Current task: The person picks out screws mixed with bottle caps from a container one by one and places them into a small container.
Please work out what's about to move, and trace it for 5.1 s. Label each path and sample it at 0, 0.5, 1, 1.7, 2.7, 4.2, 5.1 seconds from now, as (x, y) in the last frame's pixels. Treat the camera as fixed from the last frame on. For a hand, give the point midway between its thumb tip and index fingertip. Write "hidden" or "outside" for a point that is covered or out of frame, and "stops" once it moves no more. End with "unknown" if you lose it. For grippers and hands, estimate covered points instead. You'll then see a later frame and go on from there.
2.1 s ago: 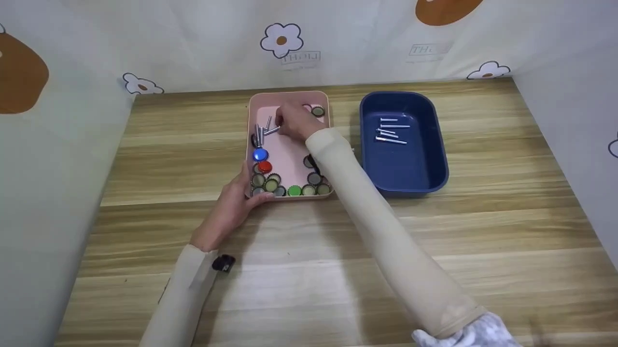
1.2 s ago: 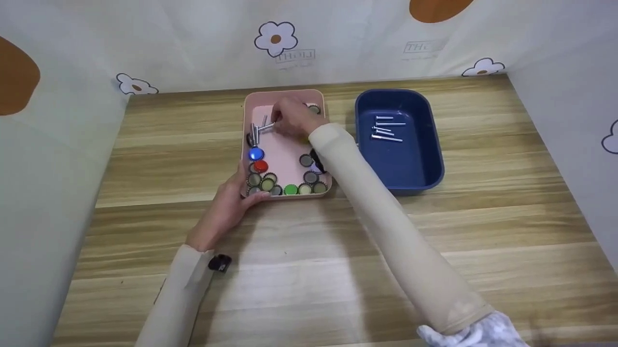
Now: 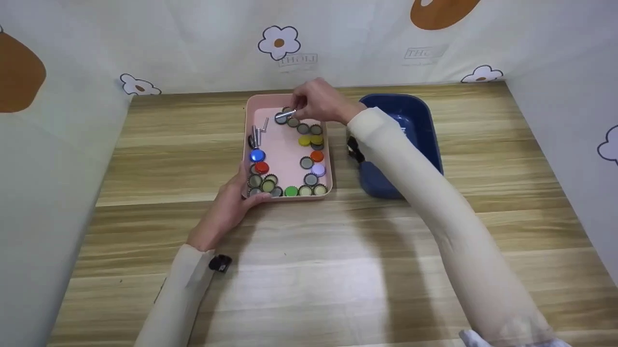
thick silver screw: (286, 114) (300, 117) (317, 122) (345, 122) (378, 133) (380, 142) (380, 149)
right hand: (288, 118) (302, 122) (322, 127) (348, 128) (382, 139) (386, 146) (386, 151)

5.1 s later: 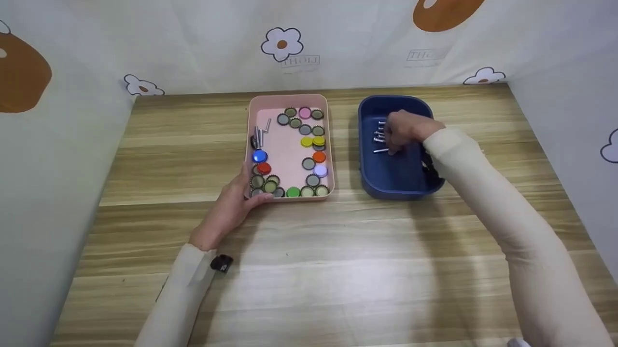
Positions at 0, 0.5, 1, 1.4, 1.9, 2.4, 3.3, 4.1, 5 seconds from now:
right hand: (388, 153) (386, 150) (388, 139) (375, 127) (359, 123) (337, 125) (307, 124) (287, 123) (272, 124)

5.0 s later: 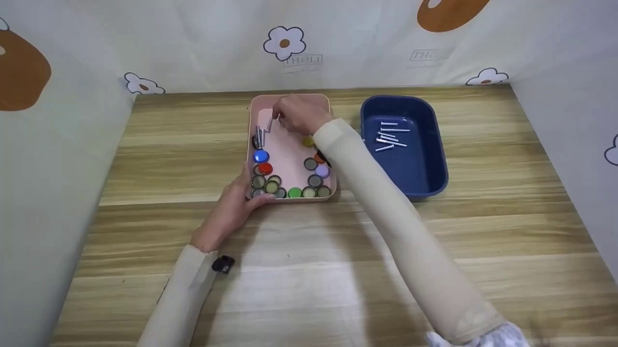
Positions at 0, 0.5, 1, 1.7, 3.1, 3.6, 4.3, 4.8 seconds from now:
thin silver screw: (270, 124) (270, 124) (270, 124) (270, 125) (273, 122) (276, 107) (291, 105) (303, 107)
right hand: (274, 124) (270, 123) (266, 121) (269, 126) (273, 120) (276, 109) (292, 107) (305, 109)

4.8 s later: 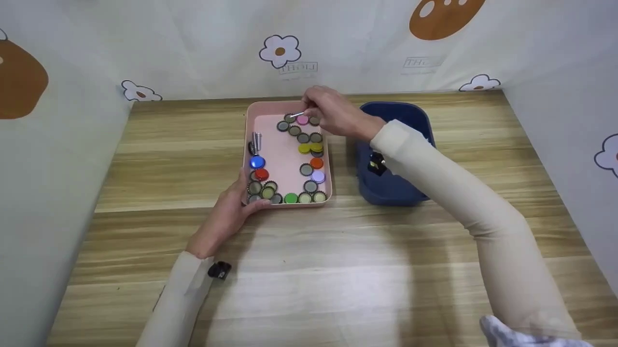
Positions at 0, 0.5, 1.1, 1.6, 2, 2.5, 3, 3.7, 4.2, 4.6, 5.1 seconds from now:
thin silver screw: (297, 114) (314, 120) (338, 125) (359, 134) (368, 144) (376, 154) (380, 157) (382, 164) stops
right hand: (300, 116) (316, 121) (341, 126) (360, 136) (371, 146) (380, 155) (384, 158) (386, 164) stops

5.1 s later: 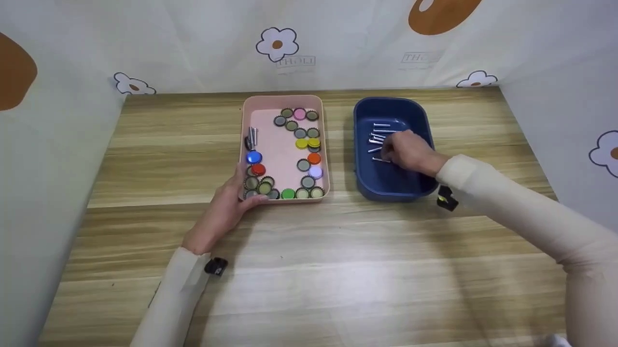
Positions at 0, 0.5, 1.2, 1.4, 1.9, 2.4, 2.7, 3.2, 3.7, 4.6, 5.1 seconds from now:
right hand: (381, 160) (380, 150) (357, 139) (347, 140) (331, 141) (318, 140) (310, 140) (299, 137) (287, 137) (271, 138) (264, 132)

